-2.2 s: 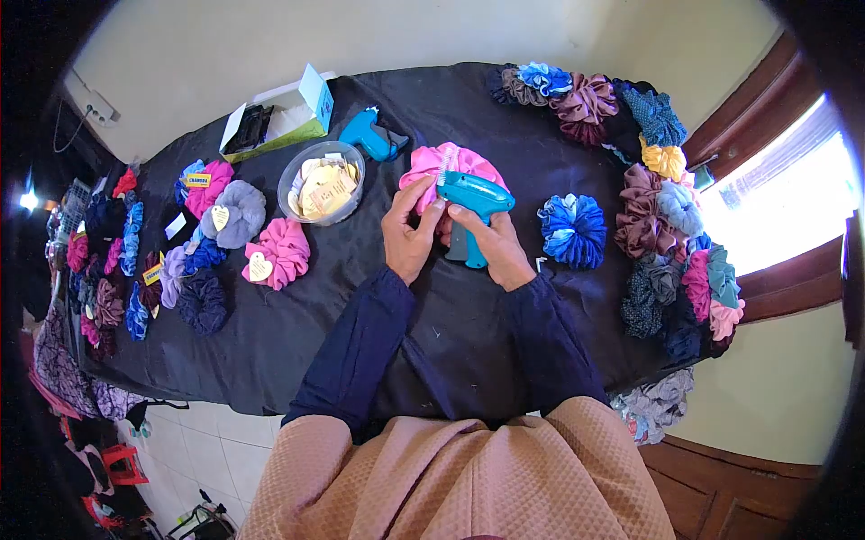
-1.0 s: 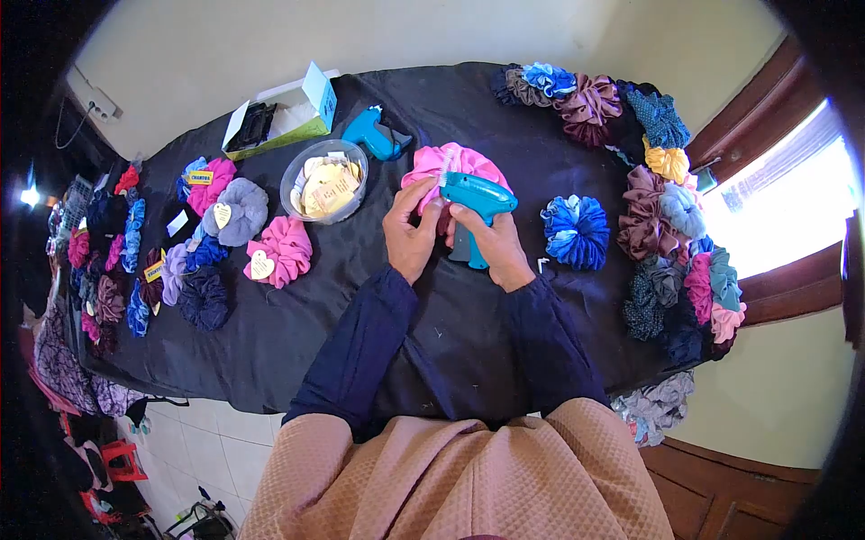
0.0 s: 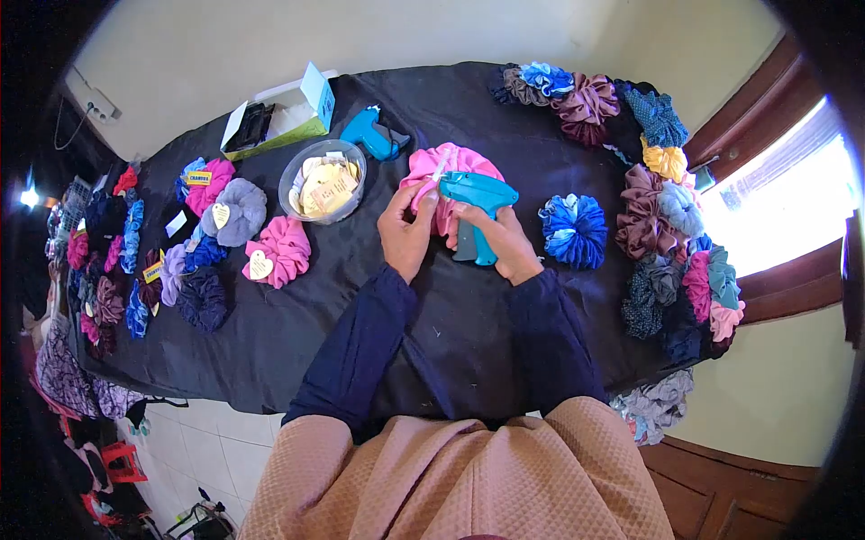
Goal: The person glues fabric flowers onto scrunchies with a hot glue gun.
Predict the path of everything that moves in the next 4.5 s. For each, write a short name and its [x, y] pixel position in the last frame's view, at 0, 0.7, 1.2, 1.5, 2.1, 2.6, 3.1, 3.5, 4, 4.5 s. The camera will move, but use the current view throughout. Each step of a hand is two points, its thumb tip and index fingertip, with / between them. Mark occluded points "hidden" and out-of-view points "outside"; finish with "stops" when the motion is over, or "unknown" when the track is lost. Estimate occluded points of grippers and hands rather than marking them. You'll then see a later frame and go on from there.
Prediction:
teal tagging gun: [478, 196] [501, 187] [525, 184] [523, 183] [521, 180] [520, 180] [518, 179] [516, 178] [510, 179] [599, 187]
large pink satin scrunchie: [447, 186] [437, 191] [444, 190] [444, 191] [436, 226] [301, 255] [228, 215] stops
blue satin scrunchie: [573, 231] [573, 231] [573, 231] [573, 231] [573, 231] [573, 231] [573, 231] [573, 231] [573, 231] [601, 242]
cream heart-shaped tag: [437, 177] [446, 184] [448, 188] [450, 190] [416, 225] hidden hidden hidden hidden hidden
left hand: [430, 196]/[428, 184] [410, 191]/[414, 188] [403, 191]/[409, 184] [439, 199]/[422, 182] [418, 229]/[408, 226] [274, 237]/[274, 237] [206, 218]/[205, 221] [209, 220]/[195, 216] [443, 228]/[439, 205] [438, 229]/[435, 211]
right hand: [458, 205]/[451, 201] [489, 187]/[476, 196] [519, 174]/[506, 183] [515, 175]/[501, 184] [511, 175]/[498, 183] unknown

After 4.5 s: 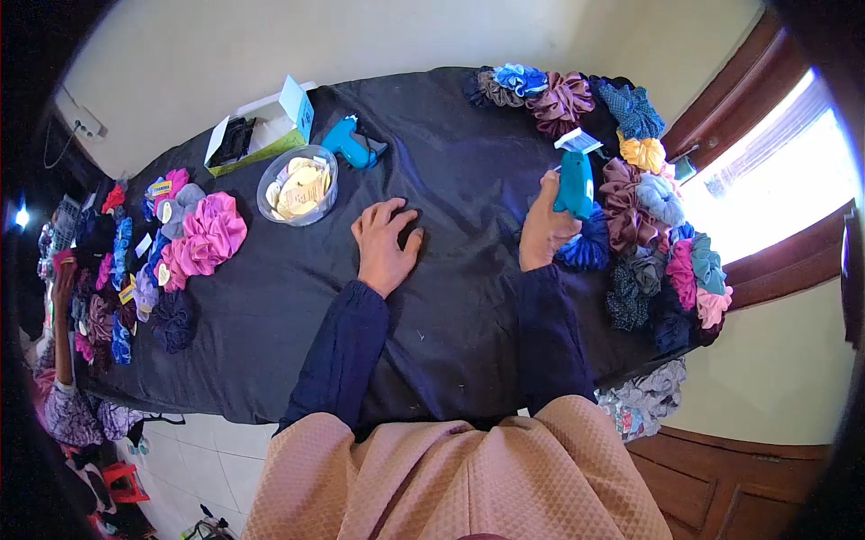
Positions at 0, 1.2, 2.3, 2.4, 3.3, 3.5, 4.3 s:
teal tagging gun: [574, 182] [507, 180] [500, 183] [500, 182] [499, 182] [498, 182] [486, 183]
blue satin scrunchie: [578, 236] [526, 206] [423, 218] stops
cream heart-shaped tag: hidden hidden hidden hidden hidden [332, 196] [405, 206]
left hand: [417, 233]/[413, 216] [417, 235]/[414, 217] [333, 207]/[318, 189] [314, 204]/[293, 191] [311, 211]/[310, 204] [326, 208]/[325, 200] [399, 218]/[401, 210]
right hand: [552, 171]/[554, 178] [481, 182]/[485, 177] [494, 179]/[479, 184] [495, 178]/[479, 186] unknown

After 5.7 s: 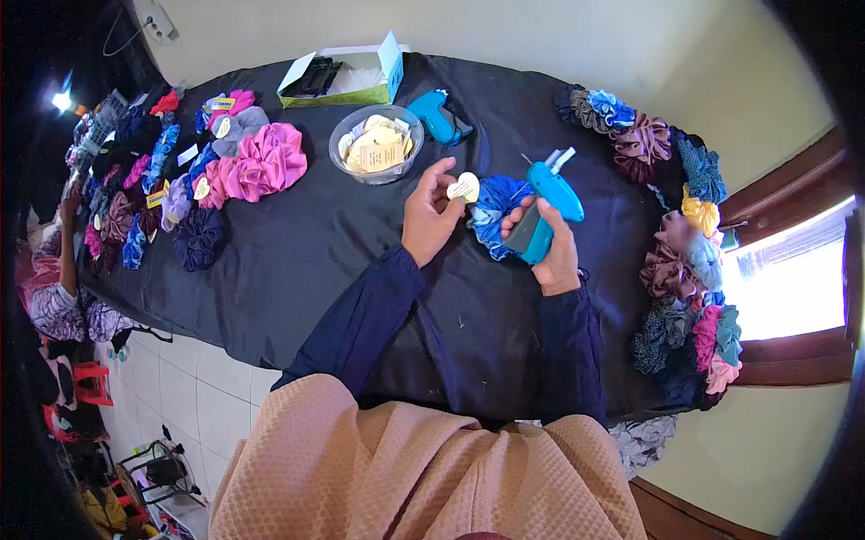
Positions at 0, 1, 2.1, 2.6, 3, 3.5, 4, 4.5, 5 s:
teal tagging gun: [551, 197] [535, 201] [530, 205] [517, 209] [517, 207] [518, 208] [543, 199] [557, 198] [548, 202]
blue satin scrunchie: [500, 215] [500, 215] [500, 215] [500, 215] [500, 215] [500, 215] [499, 215] [480, 190] [479, 190]
cream heart-shaped tag: [464, 188] [460, 184] [458, 191] [462, 183] [469, 186] [474, 190] [516, 177] [529, 173] [515, 182]
left hand: [461, 198]/[456, 163] [454, 191]/[462, 176] [461, 193]/[464, 182] [461, 193]/[451, 177] [467, 198]/[461, 186] [474, 201]/[471, 192] [469, 204]/[470, 179] [455, 199]/[449, 189] [448, 194]/[448, 175]
right hand: [543, 199]/[525, 202] [524, 207]/[507, 208] [515, 210]/[503, 211] [495, 218]/[489, 206] [495, 218]/[490, 202] [496, 218]/[492, 206] [534, 203]/[516, 207] [549, 203]/[529, 205] [537, 205]/[522, 209]

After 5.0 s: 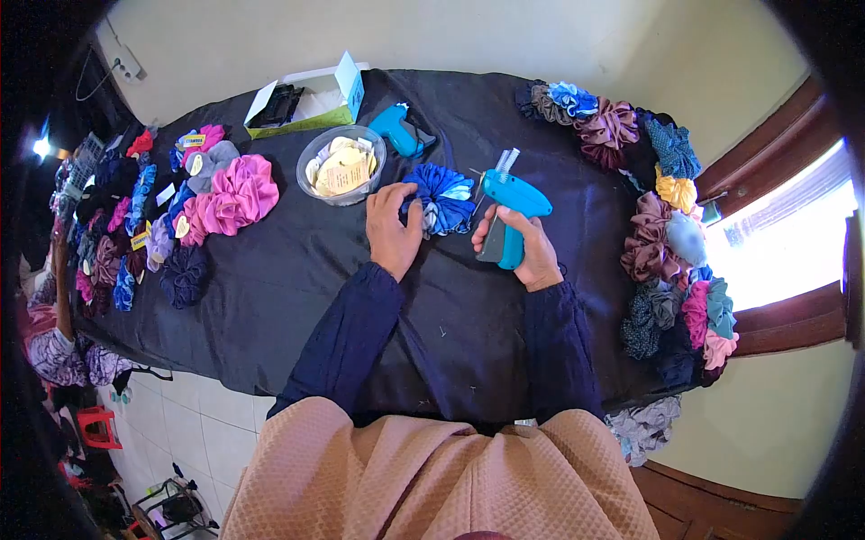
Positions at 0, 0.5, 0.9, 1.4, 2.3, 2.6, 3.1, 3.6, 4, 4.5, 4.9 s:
teal tagging gun: [514, 201] [504, 206] [501, 207] [499, 209] [484, 213] stops
cream heart-shaped tag: [478, 186] [466, 190] [455, 193] [455, 196] [439, 204] [441, 203] [441, 200] [443, 199] [444, 193] [443, 195] hidden
left hand: [416, 206]/[413, 188] [415, 205]/[413, 198] [416, 202]/[414, 196] [422, 206]/[420, 200] [423, 203]/[417, 198] [425, 203]/[420, 199] [429, 208]/[426, 200] [431, 208]/[430, 201] [431, 204]/[425, 196] [433, 209]/[432, 198] [437, 213]/[437, 200]
right hand: [503, 207]/[489, 212] [489, 214]/[479, 216] [487, 217]/[477, 217] [485, 219]/[477, 216] [466, 227]/[461, 217] stops

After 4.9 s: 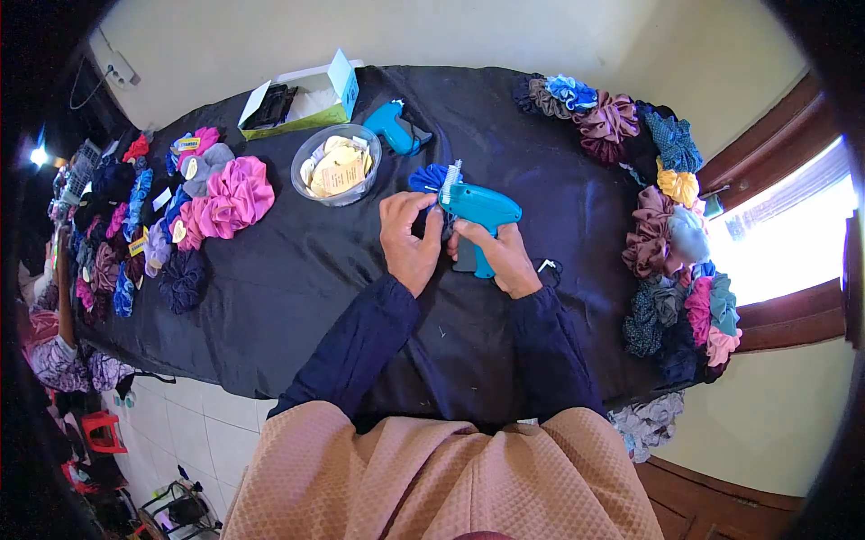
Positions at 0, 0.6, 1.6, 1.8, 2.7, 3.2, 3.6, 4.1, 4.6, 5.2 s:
teal tagging gun: [481, 209] [488, 205] [482, 219] [482, 218] [509, 198] [506, 199] stops
blue satin scrunchie: [437, 198] [442, 197] [433, 226] [430, 224] [466, 178] [460, 181] stops
left hand: [433, 211]/[434, 199] [443, 213]/[442, 193] [412, 199]/[410, 189] [405, 194]/[405, 190] [429, 230]/[429, 225] [434, 220]/[426, 193] [455, 249]/[447, 215] [469, 286]/[461, 236] [491, 362]/[501, 312] [429, 203]/[419, 184]
right hand: [461, 222]/[457, 218] [475, 211]/[466, 216] [466, 232]/[460, 232] [467, 229]/[461, 231] [499, 195]/[483, 206] [494, 197]/[480, 207] stops

